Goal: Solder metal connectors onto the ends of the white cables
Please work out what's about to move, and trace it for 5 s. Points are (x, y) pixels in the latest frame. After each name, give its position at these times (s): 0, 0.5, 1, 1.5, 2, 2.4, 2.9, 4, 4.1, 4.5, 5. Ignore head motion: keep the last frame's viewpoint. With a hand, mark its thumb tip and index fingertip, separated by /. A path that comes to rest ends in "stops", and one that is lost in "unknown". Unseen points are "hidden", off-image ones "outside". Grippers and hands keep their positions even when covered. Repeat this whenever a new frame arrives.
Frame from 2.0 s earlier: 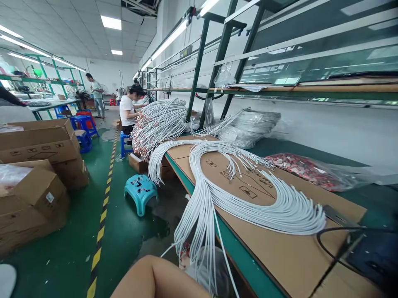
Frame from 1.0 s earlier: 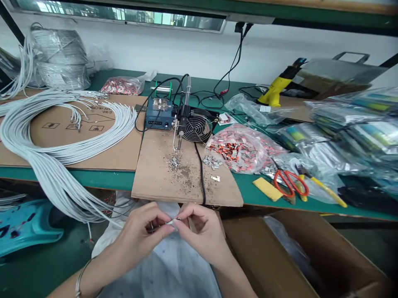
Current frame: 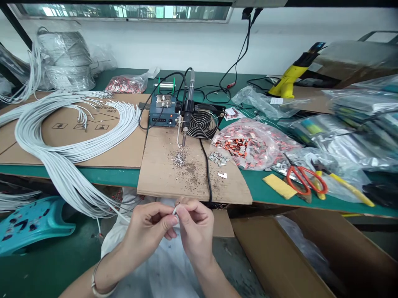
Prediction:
white cable: (124, 219) (115, 220) (102, 229) (104, 221) (133, 201) (147, 178) (151, 172) (155, 170) (154, 171) (155, 169) (156, 166)
orange and silver metal connector: hidden hidden hidden hidden hidden (233, 151) (187, 151) (187, 149) stops
left hand: (179, 217)/(180, 222) (170, 215)/(167, 224) (170, 224)/(162, 244) (161, 208)/(162, 217) (167, 180)/(163, 185) (177, 156)/(173, 159) (179, 153)/(182, 157) (181, 152)/(185, 157) stops
right hand: (179, 206)/(180, 218) (168, 214)/(171, 210) (166, 226)/(172, 233) (193, 201)/(192, 191) (248, 150)/(245, 148) (239, 150)/(239, 153) (185, 150)/(186, 152) (186, 149)/(188, 151) (186, 149)/(187, 150) (188, 147)/(189, 149) (187, 148)/(188, 147)

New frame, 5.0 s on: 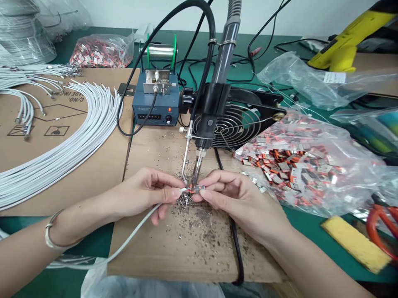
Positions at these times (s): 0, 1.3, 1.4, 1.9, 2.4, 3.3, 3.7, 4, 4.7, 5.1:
right hand: (196, 191)/(198, 187) (196, 190)/(195, 188) (197, 190)/(196, 188) (196, 190)/(196, 188) (197, 191)/(196, 187) (197, 193)/(196, 190) (195, 193)/(194, 190) (193, 202)/(196, 192) (198, 197)/(197, 192) (198, 196)/(196, 191)

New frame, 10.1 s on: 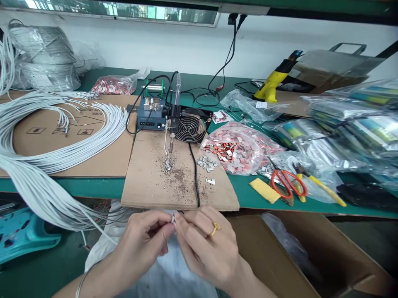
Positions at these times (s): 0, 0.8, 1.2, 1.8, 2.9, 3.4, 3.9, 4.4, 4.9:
white cable: (106, 234) (110, 230) (106, 233) (108, 231) (114, 230) (118, 226) (120, 227) (112, 227) (99, 210)
left hand: (173, 226)/(176, 233) (181, 232)/(175, 245) (173, 229)/(176, 237) (177, 227)/(175, 235) (184, 228)/(181, 238) (181, 231)/(182, 240) (180, 233)/(183, 238) (177, 222)/(171, 228) (154, 198)/(154, 197)
right hand: (181, 227)/(175, 227) (188, 220)/(184, 224) (177, 225)/(180, 229) (179, 223)/(178, 218) (184, 220)/(190, 228) (184, 223)/(189, 231) (186, 226)/(187, 232) (180, 222)/(178, 209) (223, 172)/(221, 167)

